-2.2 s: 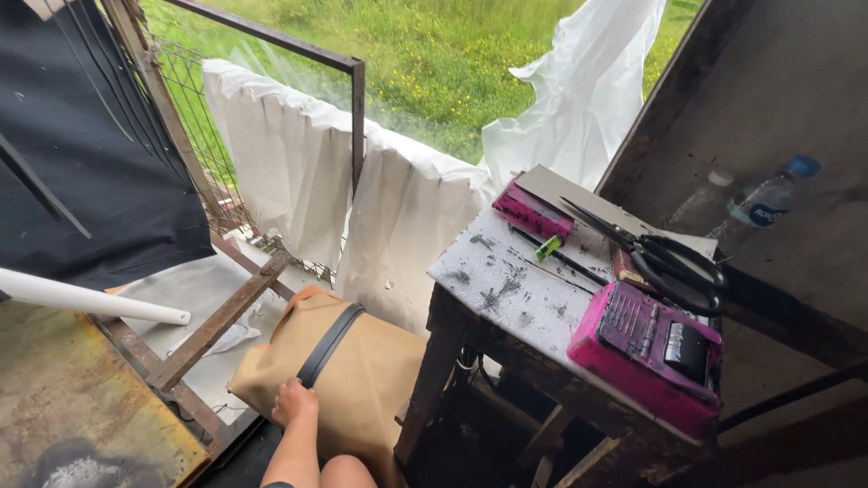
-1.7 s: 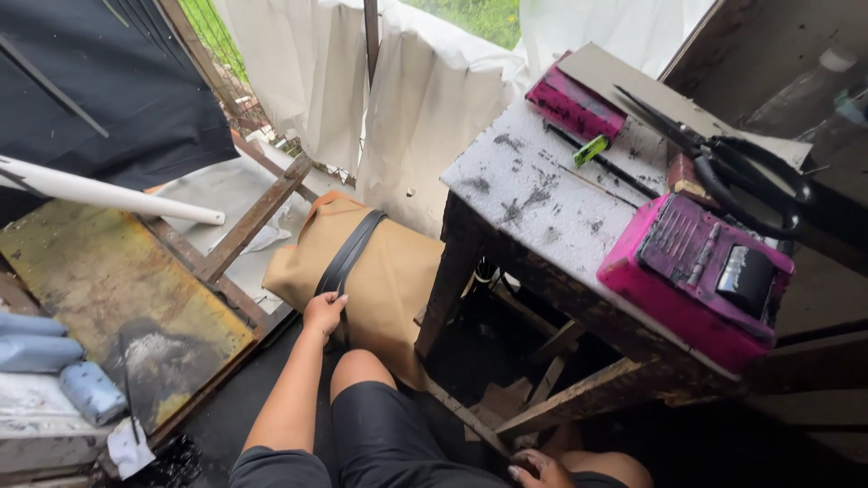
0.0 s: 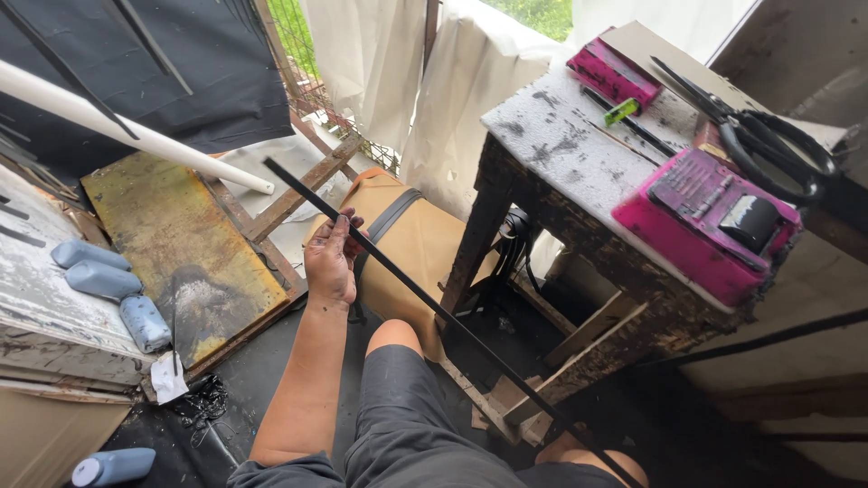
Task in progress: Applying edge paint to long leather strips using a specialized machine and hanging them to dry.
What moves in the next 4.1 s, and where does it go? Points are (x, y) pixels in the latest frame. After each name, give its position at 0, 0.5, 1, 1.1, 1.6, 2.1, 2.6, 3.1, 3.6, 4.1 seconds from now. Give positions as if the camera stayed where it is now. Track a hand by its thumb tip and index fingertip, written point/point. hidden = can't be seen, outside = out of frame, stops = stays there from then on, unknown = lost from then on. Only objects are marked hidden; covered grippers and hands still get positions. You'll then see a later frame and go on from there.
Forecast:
long black leather strip: (454, 323) (442, 345) (434, 386) (488, 418) (655, 377) (651, 343) (604, 234) (556, 104) (570, 99) (665, 142)
left hand: (343, 219)/(348, 211) (297, 230)/(299, 225) (397, 349)/(398, 333) (460, 387)/(477, 363) (609, 386)/(637, 363) (565, 340)/(599, 305) (507, 223)/(538, 201) (474, 82)/(489, 76) (509, 70)/(507, 84) (626, 127)/(647, 101)

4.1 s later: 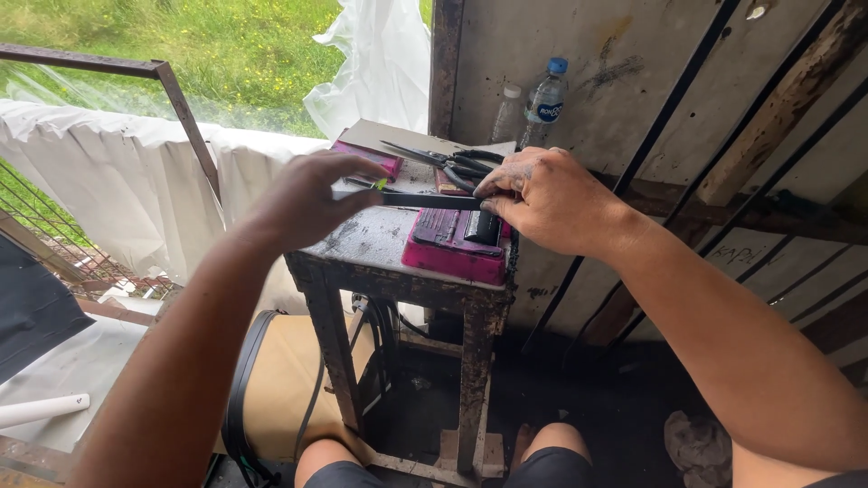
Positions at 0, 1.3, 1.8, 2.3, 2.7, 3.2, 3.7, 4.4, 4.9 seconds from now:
long black leather strip: (407, 199) (422, 207) (463, 217) (497, 221) (486, 223) (514, 226) (541, 228) (476, 218) (427, 208)
left hand: (378, 199)/(382, 177) (393, 199)/(393, 190) (441, 215)/(437, 205) (471, 220)/(470, 209) (446, 221)/(446, 206) (485, 224)/(485, 211) (508, 223)/(508, 216) (454, 225)/(452, 208) (380, 202)/(381, 193)
right hand: (489, 196)/(477, 199) (487, 214)/(476, 216) (534, 226)/(524, 223) (573, 233)/(558, 228) (582, 232)/(568, 229) (620, 240)/(610, 234) (635, 243)/(621, 233) (536, 220)/(533, 215) (507, 217)/(498, 215)

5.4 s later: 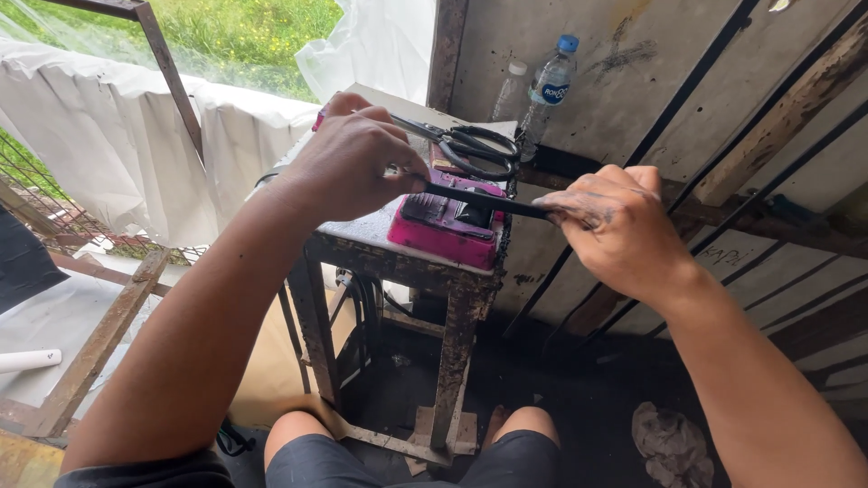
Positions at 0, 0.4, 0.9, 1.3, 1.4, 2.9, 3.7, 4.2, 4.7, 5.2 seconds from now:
long black leather strip: (468, 197) (519, 211) (518, 208) (500, 206) (494, 205) (528, 218) (493, 202) (440, 190) (490, 204) (540, 217)
left hand: (428, 190)/(422, 180) (480, 207)/(481, 195) (492, 202)/(493, 190) (494, 208)/(486, 192) (478, 208)/(472, 190) (493, 206)/(488, 193) (458, 204)/(450, 182) (385, 177)/(383, 166) (435, 191)/(432, 179) (486, 201)/(485, 190)
right hand: (559, 214)/(550, 212) (612, 229)/(593, 223) (572, 217)/(558, 207) (515, 207)/(510, 203) (518, 205)/(513, 202) (583, 229)/(574, 222) (547, 206)/(527, 204) (514, 206)/(509, 205) (567, 222)/(561, 218) (616, 240)/(600, 227)

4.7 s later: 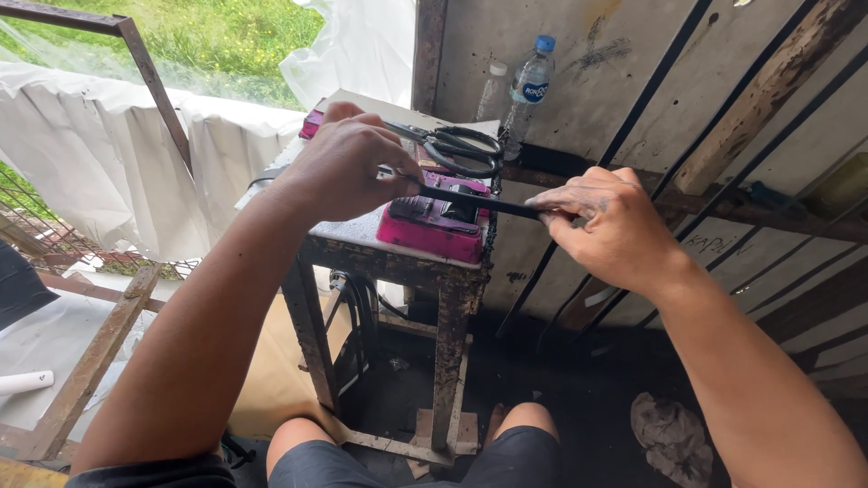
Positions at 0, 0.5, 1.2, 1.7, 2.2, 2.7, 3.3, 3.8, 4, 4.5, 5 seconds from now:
long black leather strip: (475, 201) (523, 211) (526, 210) (454, 194) (439, 194) (505, 209) (535, 213) (510, 208) (470, 199) (433, 191) (480, 203)
left hand: (421, 191)/(417, 178) (470, 198)/(469, 187) (501, 202)/(490, 189) (414, 187)/(406, 171) (392, 182)/(384, 172) (455, 203)/(449, 188) (488, 198)/(480, 183) (483, 204)/(476, 185) (422, 195)/(415, 176) (370, 173)/(365, 164) (416, 192)/(410, 179)
right hand: (549, 214)/(544, 211) (598, 230)/(582, 218) (565, 196)/(543, 197) (512, 192)/(504, 197) (499, 196)/(496, 201) (562, 209)/(559, 209) (595, 204)/(573, 206) (543, 203)/(522, 204) (535, 199)/(518, 200) (500, 195)/(493, 196) (544, 210)/(538, 211)

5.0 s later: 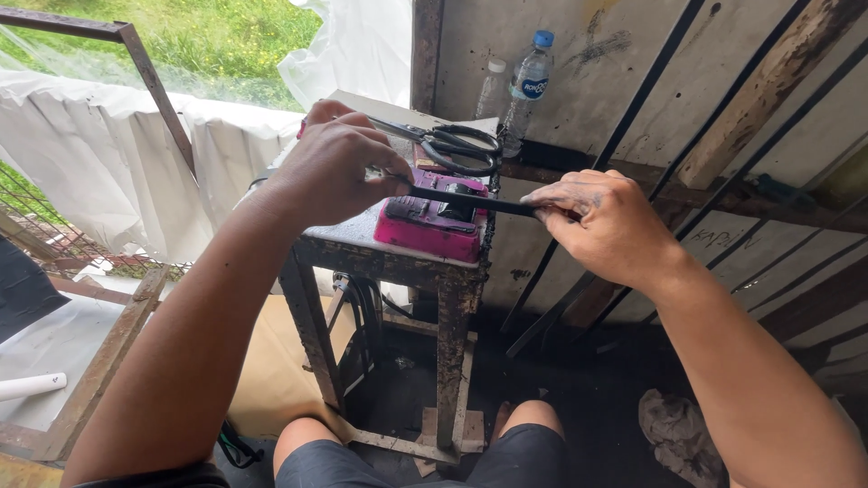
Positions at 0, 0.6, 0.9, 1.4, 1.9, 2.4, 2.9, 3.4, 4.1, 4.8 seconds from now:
long black leather strip: (477, 202) (533, 210) (543, 212) (523, 209) (467, 196) (444, 193) (508, 208) (541, 212) (522, 208) (455, 194)
left hand: (413, 191)/(407, 179) (470, 199)/(467, 188) (482, 198)/(480, 185) (507, 202)/(500, 187) (388, 182)/(382, 168) (365, 177)/(364, 168) (430, 198)/(428, 187) (468, 197)/(464, 188) (500, 198)/(491, 184) (377, 183)/(374, 171)
right hand: (542, 207)/(535, 209) (602, 219)/(587, 212) (610, 209)/(584, 210) (550, 205)/(526, 207) (521, 202)/(511, 198) (499, 200)/(492, 194) (565, 215)/(549, 208) (596, 225)/(581, 214) (548, 204)/(527, 208) (502, 200)/(496, 198)

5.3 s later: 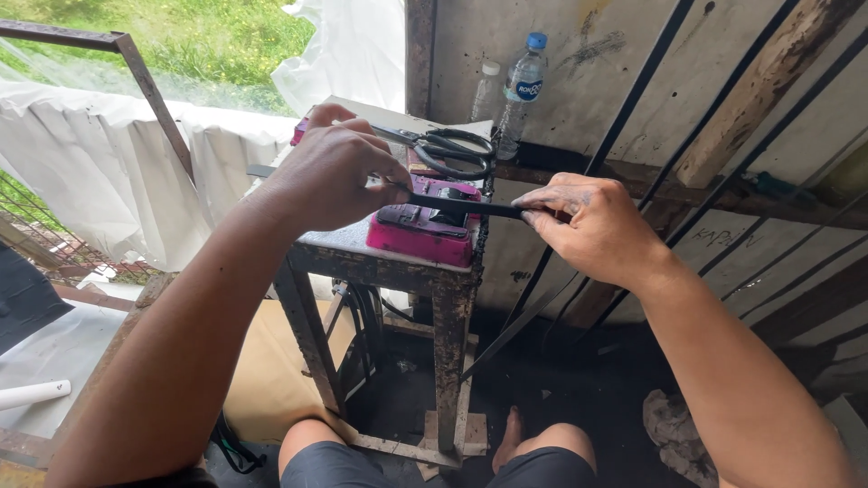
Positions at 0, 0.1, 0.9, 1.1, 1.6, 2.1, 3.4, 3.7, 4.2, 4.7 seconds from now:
long black leather strip: (486, 209) (498, 212) (554, 221) (557, 218) (509, 213) (461, 197) (539, 221) (551, 224) (565, 281) (492, 211)
left hand: (409, 199)/(404, 188) (423, 203)/(417, 192) (473, 201)/(467, 189) (486, 200)/(478, 188) (476, 205)/(471, 193) (376, 189)/(371, 176) (457, 206)/(450, 194) (474, 200)/(467, 188) (492, 211)/(488, 197) (403, 196)/(398, 182)
right hand: (530, 208)/(525, 209) (543, 212)/(540, 210) (596, 211)/(572, 217) (595, 204)/(568, 217) (542, 204)/(523, 212) (511, 202)/(506, 201) (580, 223)/(569, 224) (588, 225)/(575, 225) (546, 219)/(531, 217) (525, 208)/(509, 208)

